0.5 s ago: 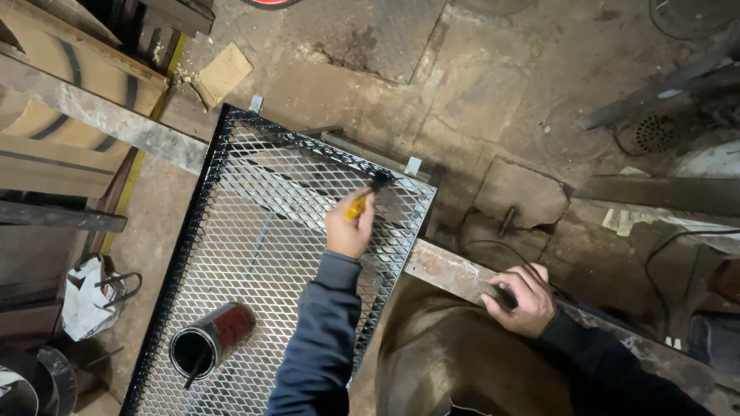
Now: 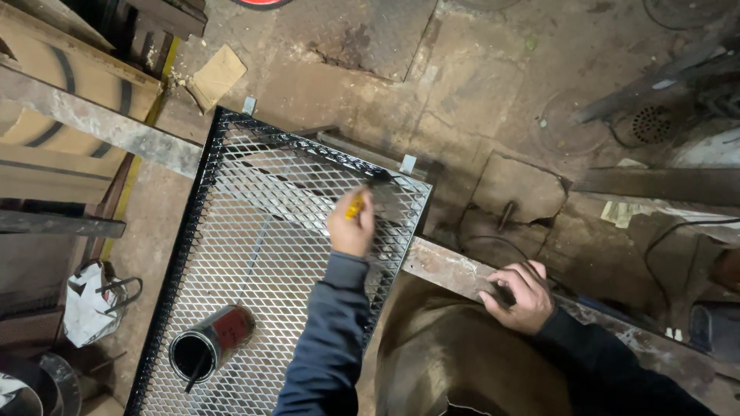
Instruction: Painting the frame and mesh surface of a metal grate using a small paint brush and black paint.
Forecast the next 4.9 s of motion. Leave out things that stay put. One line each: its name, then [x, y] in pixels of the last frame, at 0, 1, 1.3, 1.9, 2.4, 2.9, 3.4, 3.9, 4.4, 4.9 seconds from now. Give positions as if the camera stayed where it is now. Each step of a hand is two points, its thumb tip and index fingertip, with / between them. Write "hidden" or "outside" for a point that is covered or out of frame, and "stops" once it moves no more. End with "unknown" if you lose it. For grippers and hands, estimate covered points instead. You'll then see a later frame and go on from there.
small paint brush with yellow handle: [361, 199] [378, 201] [358, 197] [359, 201] [351, 194] [360, 184] [364, 178] [385, 214] [157, 398] [184, 357]
left hand: [373, 200]/[372, 191] [381, 202]/[381, 192] [356, 192]/[351, 179] [365, 198]/[356, 180] [355, 192]/[358, 179] [362, 183]/[363, 175] [364, 175]/[364, 167] [385, 220]/[386, 209] [157, 405]/[147, 399] [188, 361]/[183, 354]
right hand: [483, 295]/[492, 280] [483, 294]/[492, 280] [483, 293]/[492, 279] [483, 292]/[491, 279] [481, 290]/[488, 276] [478, 289]/[486, 276] [480, 289]/[488, 276] [468, 295]/[473, 282] [425, 333]/[424, 319] [422, 351]/[420, 341]

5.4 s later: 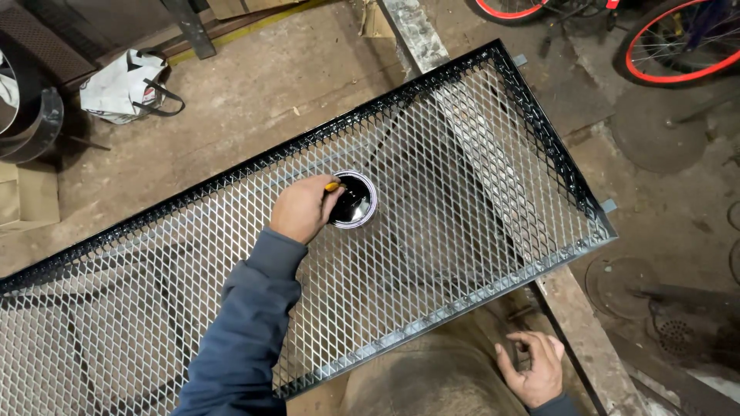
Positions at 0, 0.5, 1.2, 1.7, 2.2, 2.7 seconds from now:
small paint brush with yellow handle: [336, 186] [309, 181] [490, 212] [545, 215] [555, 225] [565, 230]
left hand: [342, 192]/[335, 186] [302, 187]/[301, 177] [480, 213]/[478, 206] [547, 218]/[544, 211] [554, 233]/[552, 225] [568, 239]/[567, 233]
right hand: [500, 347]/[512, 336] [498, 339]/[511, 329] [544, 318]/[559, 313] [562, 352]/[576, 348] [561, 344]/[576, 340] [551, 343]/[565, 339]

